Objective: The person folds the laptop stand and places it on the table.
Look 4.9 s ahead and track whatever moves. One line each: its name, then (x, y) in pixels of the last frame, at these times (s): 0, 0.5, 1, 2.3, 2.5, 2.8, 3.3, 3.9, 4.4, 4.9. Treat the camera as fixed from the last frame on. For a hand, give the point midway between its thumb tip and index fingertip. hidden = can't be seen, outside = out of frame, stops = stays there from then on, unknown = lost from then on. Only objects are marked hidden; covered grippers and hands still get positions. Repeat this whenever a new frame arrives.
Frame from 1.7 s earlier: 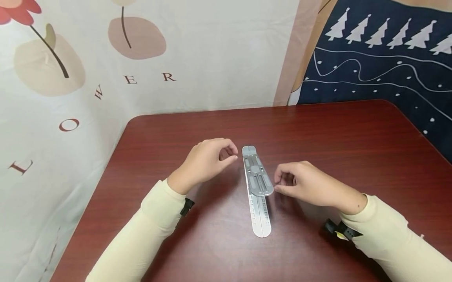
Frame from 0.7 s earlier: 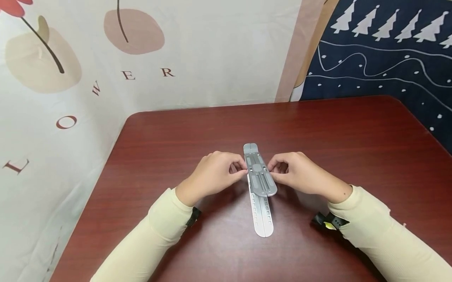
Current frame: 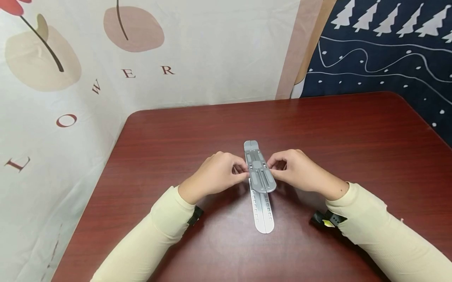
left hand: (242, 176) (244, 178) (244, 179) (243, 175) (243, 175) (243, 174) (242, 173) (241, 170) (241, 167) (241, 166)

